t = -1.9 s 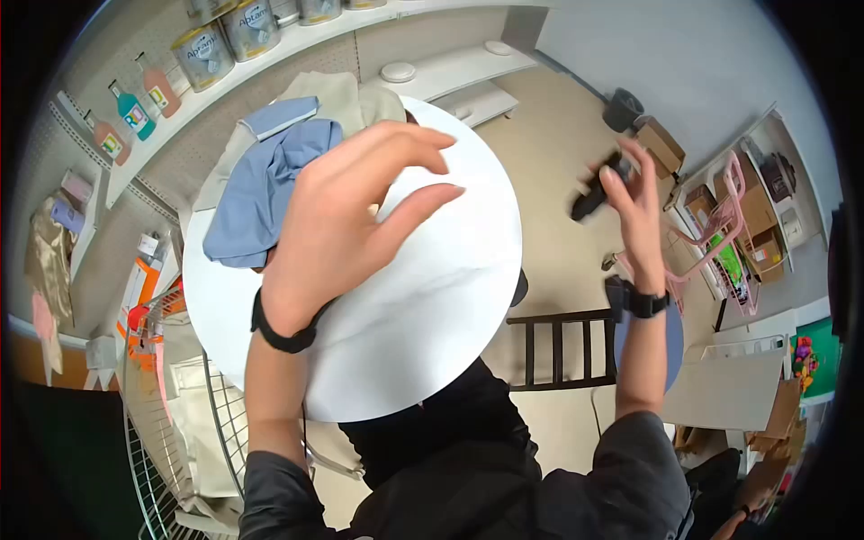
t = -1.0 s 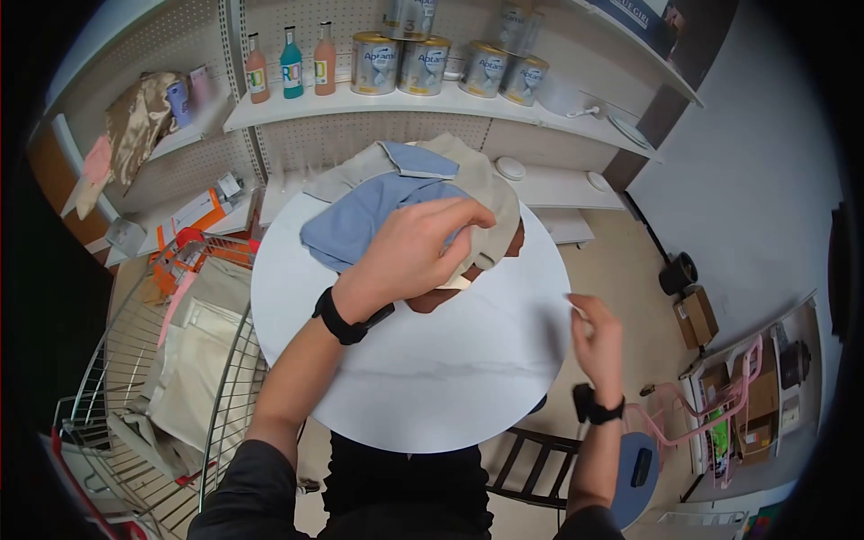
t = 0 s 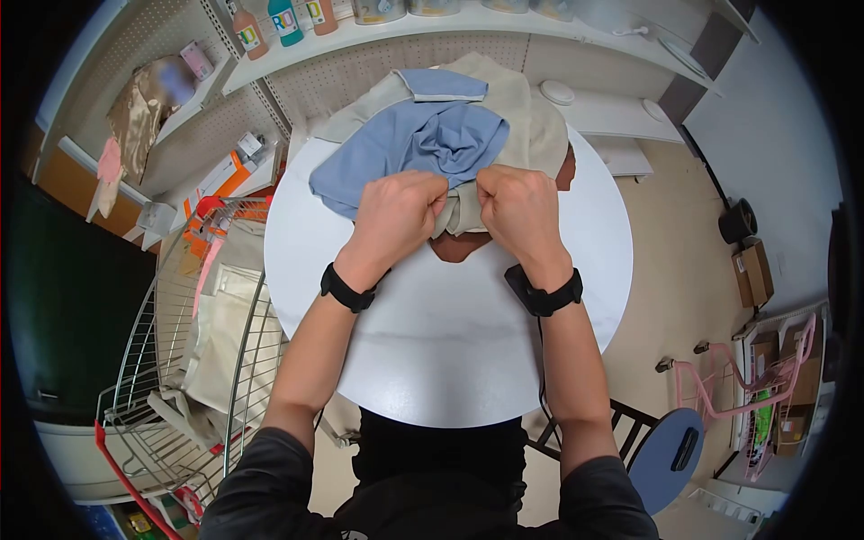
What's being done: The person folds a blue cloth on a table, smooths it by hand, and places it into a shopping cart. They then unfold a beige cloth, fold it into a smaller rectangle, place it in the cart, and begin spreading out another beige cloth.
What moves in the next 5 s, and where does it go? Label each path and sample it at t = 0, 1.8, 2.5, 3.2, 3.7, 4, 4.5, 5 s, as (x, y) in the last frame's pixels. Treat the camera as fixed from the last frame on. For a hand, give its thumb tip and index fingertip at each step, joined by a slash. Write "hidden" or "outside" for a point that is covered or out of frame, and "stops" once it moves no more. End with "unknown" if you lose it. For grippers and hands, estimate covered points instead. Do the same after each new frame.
blue cloth with grey lining: (412, 138) (412, 138) (412, 138) (412, 138) (412, 137) (419, 141) (421, 141) (451, 141)
left hand: (424, 198)/(426, 204) (429, 201)/(429, 206) (428, 204)/(430, 208) (432, 205)/(431, 211) (422, 176)/(427, 164) (390, 179)/(371, 148) (372, 139)/(366, 140) (454, 179)/(439, 137)
right hand: (491, 190)/(494, 198) (485, 198)/(486, 204) (478, 200)/(480, 208) (472, 205)/(470, 209) (469, 188)/(455, 170) (467, 185)/(464, 178) (446, 191)/(451, 170) (518, 130)/(507, 134)

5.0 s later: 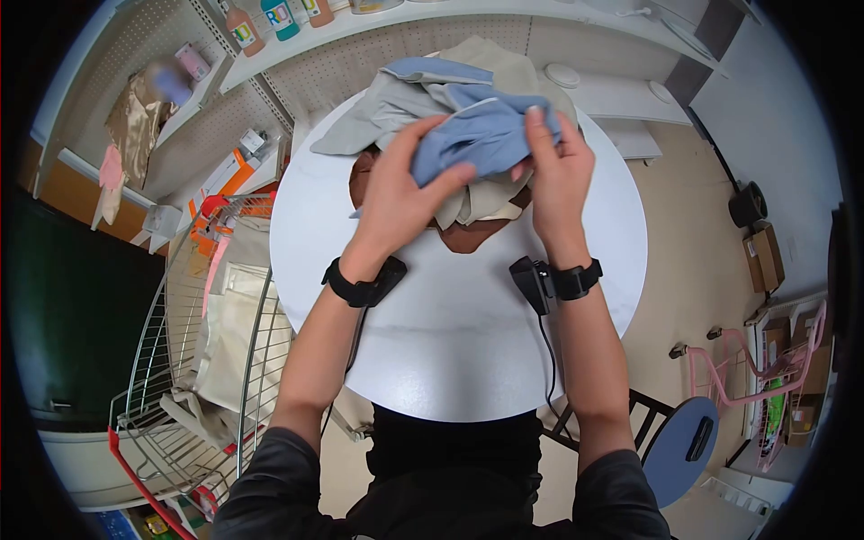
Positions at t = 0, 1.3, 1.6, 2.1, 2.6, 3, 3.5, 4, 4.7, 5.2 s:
blue cloth with grey lining: (456, 126) (482, 146) (462, 169) (463, 164) (482, 180) (493, 179) (484, 195) (481, 198) (481, 198) (477, 186)
left hand: (462, 165)/(444, 122) (464, 169)/(467, 158) (483, 227)/(450, 230) (473, 214)/(460, 220) (479, 114)/(504, 91) (488, 60)/(499, 78) (482, 145)/(498, 150) (478, 137)/(489, 153) (463, 127)/(467, 131) (417, 78)/(426, 76)
right hand: (527, 111)/(515, 116) (558, 132)/(568, 116) (511, 152)/(535, 116) (478, 182)/(478, 170) (496, 168)/(498, 161) (500, 158)/(506, 150) (499, 153)/(503, 136) (494, 154)/(497, 129) (500, 152)/(512, 122) (499, 191)/(481, 168)

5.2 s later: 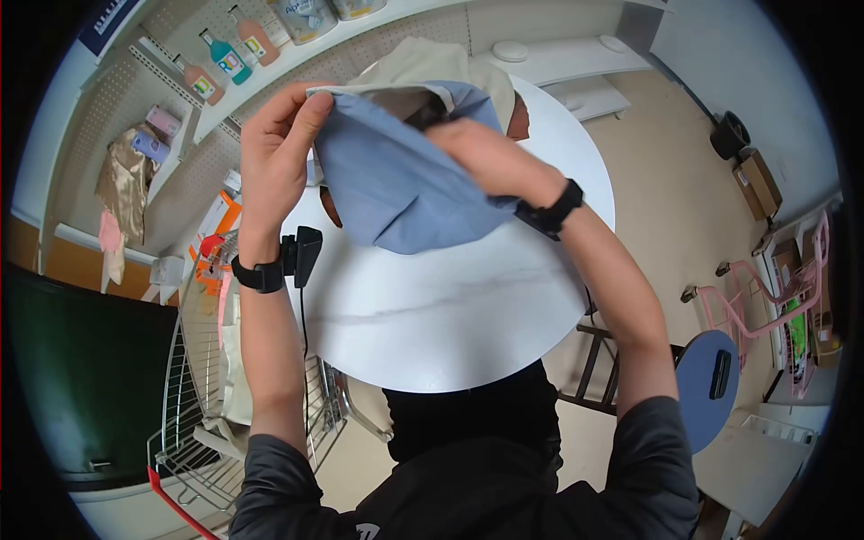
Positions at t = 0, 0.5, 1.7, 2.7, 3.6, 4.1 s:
blue cloth with grey lining: (408, 169) (386, 172) (226, 267) (168, 170) (370, 173) (313, 511)
left hand: (324, 98)/(337, 93) (222, 117)/(242, 109) unknown
right hand: (437, 169)/(417, 153) (491, 179)/(496, 157) (394, 484)/(325, 497) (794, 126)/(765, 81) unknown

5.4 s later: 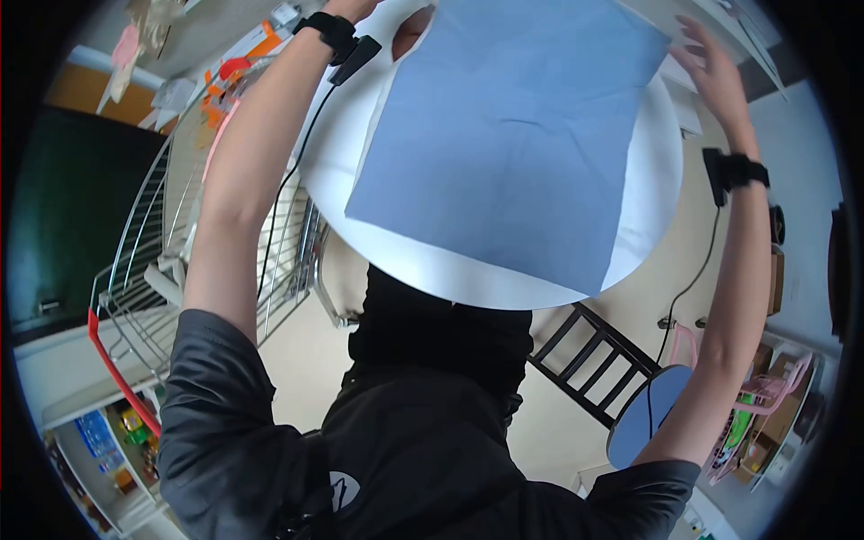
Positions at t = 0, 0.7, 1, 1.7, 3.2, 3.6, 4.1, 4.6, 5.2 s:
blue cloth with grey lining: (513, 135) (493, 144) (501, 151) (507, 158) (479, 147) (477, 144) (473, 142) (462, 119) (517, 145)
left hand: outside (354, 190)/(340, 204) (363, 206)/(345, 212) (360, 251)/(360, 242) (392, 146)/(365, 136) (385, 135)/(364, 131) (374, 114)/(360, 122) (340, 133)/(329, 118) (346, 237)/(376, 213)
right hand: (674, 46)/(678, 17) (569, 279)/(579, 239) (579, 302)/(579, 267) (588, 316)/(581, 284) (452, 6)/outside (458, 4)/outside outside outside (582, 303)/(565, 273)

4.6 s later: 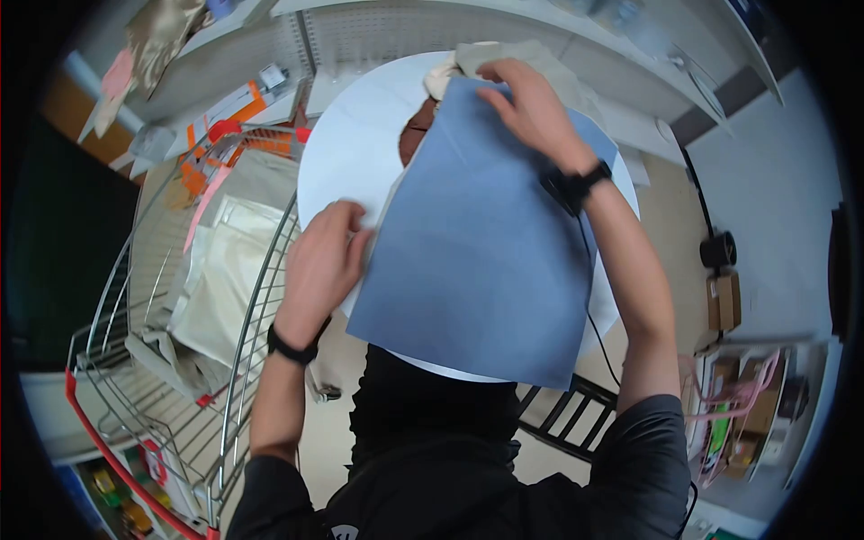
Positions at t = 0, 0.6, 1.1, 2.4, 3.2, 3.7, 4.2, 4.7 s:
blue cloth with grey lining: (479, 229) (513, 243) (510, 316) (494, 305) (488, 305) (483, 306) (500, 291) (529, 302)
left hand: (368, 235)/(356, 219) (368, 330)/(397, 308) (357, 412)/(365, 400) (412, 198)/(389, 200) (401, 207)/(396, 203) (406, 206)/(400, 203) (407, 187)/(410, 178) (373, 303)/(401, 293)
right hand: (485, 90)/(484, 74) (566, 365)/(552, 344) (581, 414)/(571, 405) (590, 261)/(597, 272) (584, 260)/(590, 258) (583, 255)/(581, 254) (612, 255)/(615, 249) (623, 363)/(626, 356)

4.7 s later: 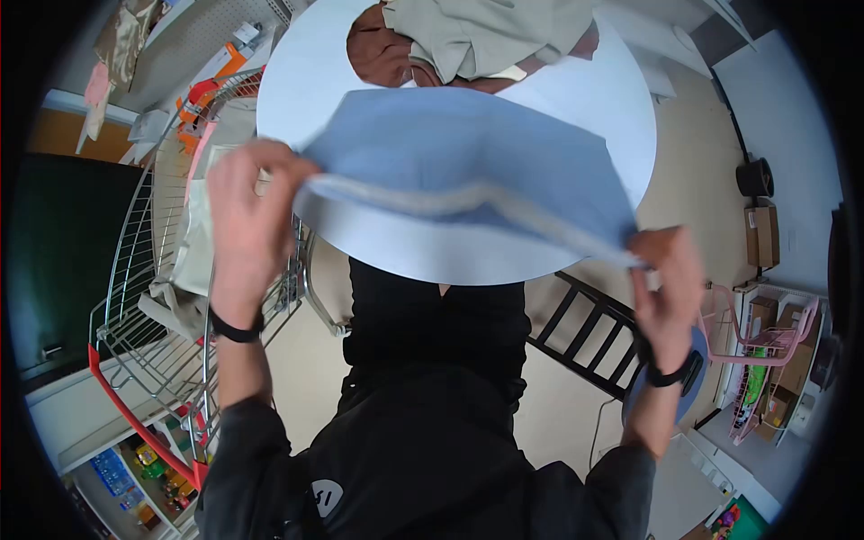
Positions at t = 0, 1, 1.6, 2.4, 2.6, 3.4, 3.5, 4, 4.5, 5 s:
blue cloth with grey lining: (466, 159) (451, 210) (441, 199) (458, 277) (455, 268) (441, 240) stops
left hand: (282, 188)/(302, 169) (413, 277)/(465, 235) (410, 290)/(465, 261) (384, 366)/(443, 314) (383, 388)/(438, 313) (371, 266)/(377, 263) (377, 253)/(380, 237) (364, 195)/(366, 202) (362, 193)/(350, 195) (367, 203)/(354, 188)
right hand: (635, 261)/(636, 248) (537, 345)/(555, 308) (583, 260)/(567, 224) (659, 309)/(650, 306) (619, 221)/(615, 220) (514, 176)/(514, 177) (512, 178)/(516, 177) (512, 181)/(512, 180) (514, 180)/(519, 180) (515, 175)/(527, 172)

